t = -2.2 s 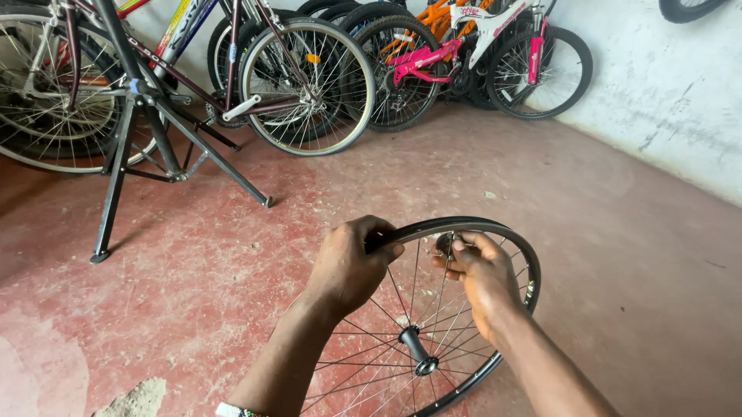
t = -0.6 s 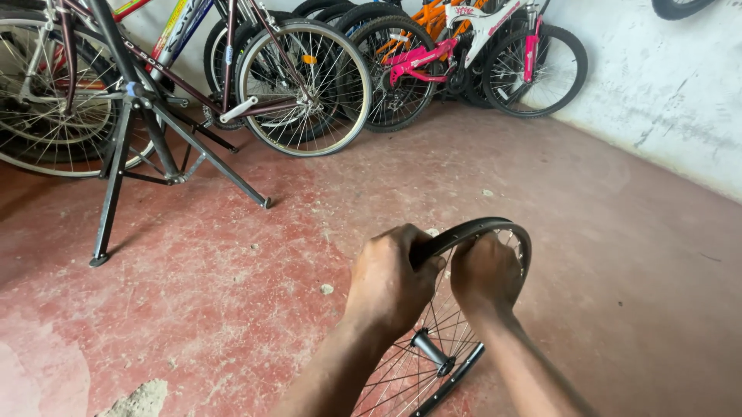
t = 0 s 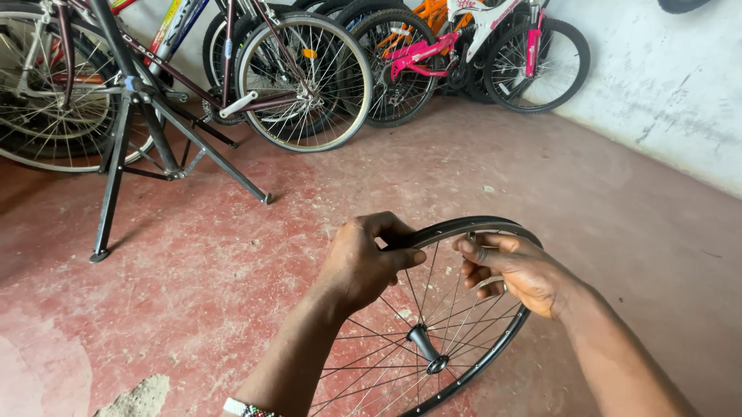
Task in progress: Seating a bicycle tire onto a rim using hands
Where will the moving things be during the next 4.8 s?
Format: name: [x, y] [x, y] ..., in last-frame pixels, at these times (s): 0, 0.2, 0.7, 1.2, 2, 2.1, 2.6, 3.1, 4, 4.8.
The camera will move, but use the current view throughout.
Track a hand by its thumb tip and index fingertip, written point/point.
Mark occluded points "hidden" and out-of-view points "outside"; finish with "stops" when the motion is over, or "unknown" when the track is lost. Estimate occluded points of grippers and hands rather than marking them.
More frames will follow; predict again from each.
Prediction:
small round metal spoke wrench: [470, 241] [468, 241] [464, 233] [454, 261] [471, 238] [470, 239] [475, 233] [500, 238] [495, 235] [483, 268]
left hand: [419, 260]/[414, 243] [419, 262]/[414, 243] [412, 257]/[408, 237] [399, 252]/[398, 236] [402, 255]/[399, 234] [405, 254]/[399, 235] [399, 253]/[394, 234] [424, 265]/[418, 262] [435, 264]/[422, 253] [413, 258]/[392, 250]
right hand: [462, 244]/[461, 255] [459, 246]/[455, 251] [443, 241]/[462, 234] [440, 274]/[449, 251] [469, 242]/[463, 237] [469, 242]/[461, 241] [464, 238]/[463, 237] [491, 235]/[489, 256] [475, 241]/[474, 261] [465, 272]/[468, 281]

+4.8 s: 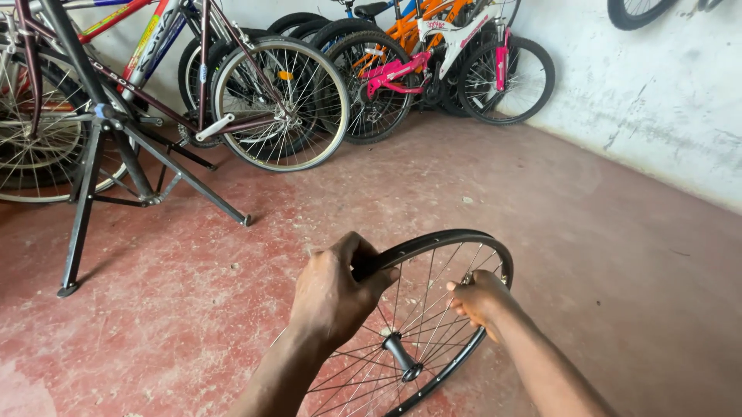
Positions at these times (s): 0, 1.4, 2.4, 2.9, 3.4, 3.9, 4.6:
black spoked bicycle wheel without tire: [400, 353] [398, 357] [405, 359] [403, 357] [401, 354] [409, 371] [390, 357]
small round metal spoke wrench: [466, 280] [459, 250] [477, 259] [465, 251] [473, 251] [465, 255] [451, 261]
left hand: [394, 277]/[373, 270] [409, 253]/[398, 268] [436, 273]/[413, 267] [423, 270]/[403, 264] [419, 264]/[398, 257] [452, 277]/[428, 269] [388, 265]/[373, 254]
right hand: [449, 285]/[453, 294] [452, 251]/[450, 264] [463, 255]/[465, 263] [444, 252]/[442, 261] [446, 246]/[468, 258] [475, 254]/[474, 268] [435, 266]/[435, 267]

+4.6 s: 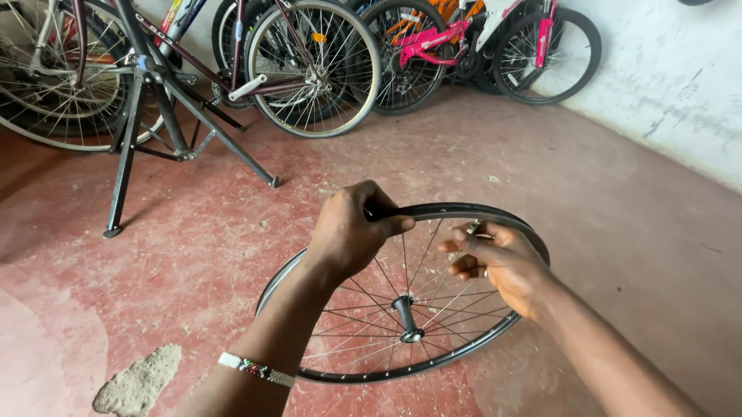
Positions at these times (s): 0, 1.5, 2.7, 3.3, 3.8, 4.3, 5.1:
black spoked bicycle wheel without tire: [406, 316] [390, 302] [383, 310] [382, 314] [378, 314] stops
small round metal spoke wrench: [473, 229] [472, 219] [453, 255] [468, 247] [476, 242] [467, 241] [464, 235]
left hand: [409, 228]/[395, 216] [415, 227]/[401, 223] [410, 235]/[401, 226] [410, 229]/[397, 233] [419, 227]/[394, 237] [421, 223]/[381, 232] [403, 226]/[383, 235]
right hand: [456, 233]/[455, 235] [457, 213]/[456, 229] [456, 253]/[450, 250] [472, 255]/[478, 242] [483, 245]/[487, 233] [474, 247]/[479, 230] [470, 228]/[475, 223]

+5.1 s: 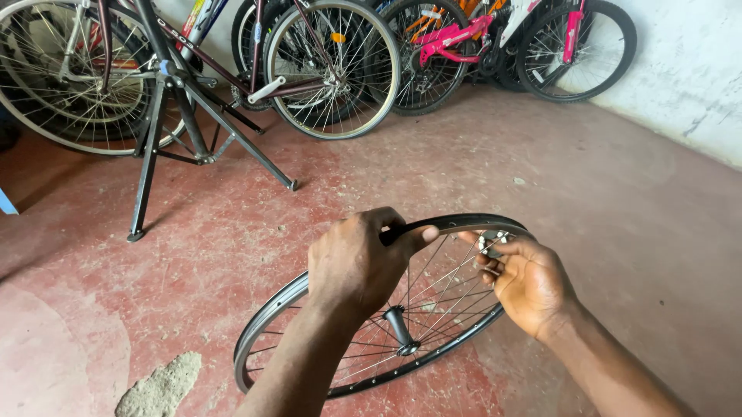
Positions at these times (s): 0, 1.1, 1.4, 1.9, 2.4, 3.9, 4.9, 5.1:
black spoked bicycle wheel without tire: [400, 328] [430, 326] [428, 333] [425, 333] [423, 330] [412, 339] stops
small round metal spoke wrench: [492, 243] [512, 237] [514, 245] [510, 236] [507, 229] [485, 236] [468, 238] [464, 239]
left hand: [429, 236]/[407, 245] [474, 254]/[438, 260] [445, 251]/[413, 255] [434, 245]/[401, 251] [439, 243]/[409, 249] [445, 248]/[418, 216] [401, 236]/[406, 228] [387, 238]/[394, 233]
right hand: [499, 236]/[504, 231] [513, 228]/[519, 227] [525, 241]/[526, 245] [506, 237]/[499, 229] [493, 222]/[501, 230] [473, 240]/[475, 245] [473, 242]/[469, 232] [468, 242]/[461, 233]

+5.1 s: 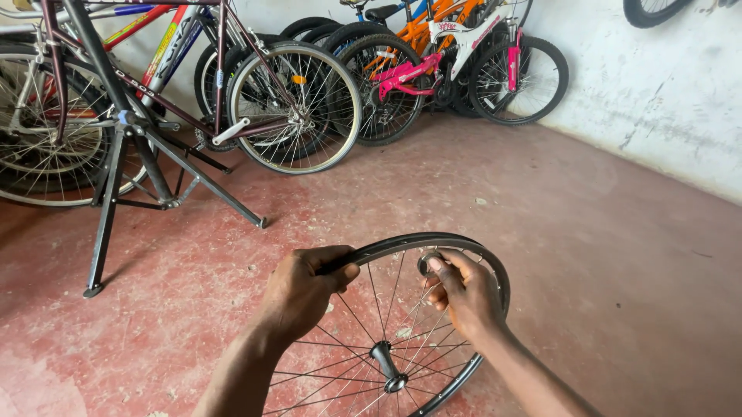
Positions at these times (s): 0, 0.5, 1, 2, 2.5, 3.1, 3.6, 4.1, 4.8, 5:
black spoked bicycle wheel without tire: [387, 364] [386, 362] [385, 367] [414, 361] [413, 363] [421, 367] [417, 365] [432, 367] [419, 370] [417, 370]
small round metal spoke wrench: [430, 263] [430, 260] [435, 260] [475, 264] [485, 252] [498, 258] [481, 258] [493, 252] [475, 259] [471, 264]
left hand: [354, 270]/[361, 264] [354, 271]/[361, 259] [352, 276]/[359, 262] [418, 285]/[418, 264] [421, 289]/[418, 273] [439, 285]/[432, 284] [421, 285]/[413, 282] [429, 285]/[425, 288] [410, 295]/[424, 263] [398, 290]/[413, 264]
right hand: [434, 265]/[427, 257] [436, 257]/[426, 251] [432, 266]/[418, 251] [463, 246]/[466, 257] [461, 256]/[473, 269] [491, 259]/[498, 273] [479, 263]/[473, 267] [485, 253]/[489, 268] [463, 260]/[458, 263] [488, 263]/[457, 258]

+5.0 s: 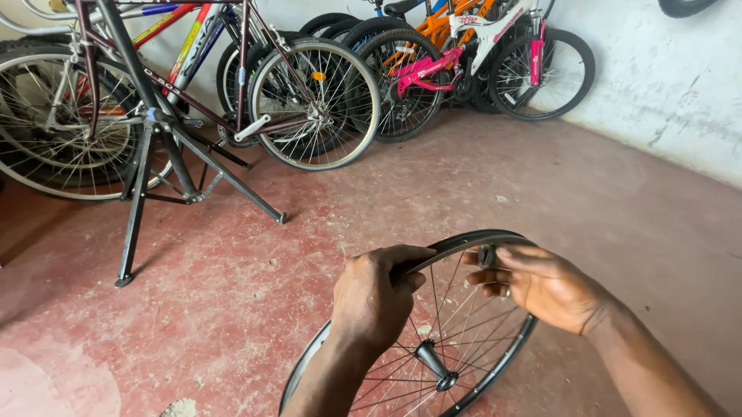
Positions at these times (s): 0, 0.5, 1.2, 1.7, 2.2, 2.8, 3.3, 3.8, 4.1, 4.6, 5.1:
black spoked bicycle wheel without tire: [432, 361] [439, 359] [424, 346] [419, 349] [417, 355] [407, 366] [406, 366] [407, 370] [411, 370] [419, 368] [423, 370]
small round metal spoke wrench: [487, 256] [488, 248] [451, 263] [465, 251] [457, 250] [437, 247] [433, 254] [436, 258] [445, 250] hidden hidden
left hand: [413, 282]/[428, 256] [426, 282]/[440, 260] [393, 274]/[406, 251] [378, 279]/[391, 266] [386, 273]/[402, 229] [405, 256]/[405, 260] [404, 259]/[406, 262] [407, 265]/[408, 268] [412, 263]/[409, 270] [435, 260]/[433, 271] [434, 264]/[433, 268]
right hand: [504, 256]/[472, 251] [485, 247]/[496, 255] [458, 259]/[451, 263] [462, 255]/[467, 252] [459, 252]/[461, 241] [429, 252]/[437, 255] [446, 264]/[441, 257] [446, 267]/[441, 263] [436, 262]/[439, 256] [454, 252]/[455, 251] [451, 254]/[435, 257]

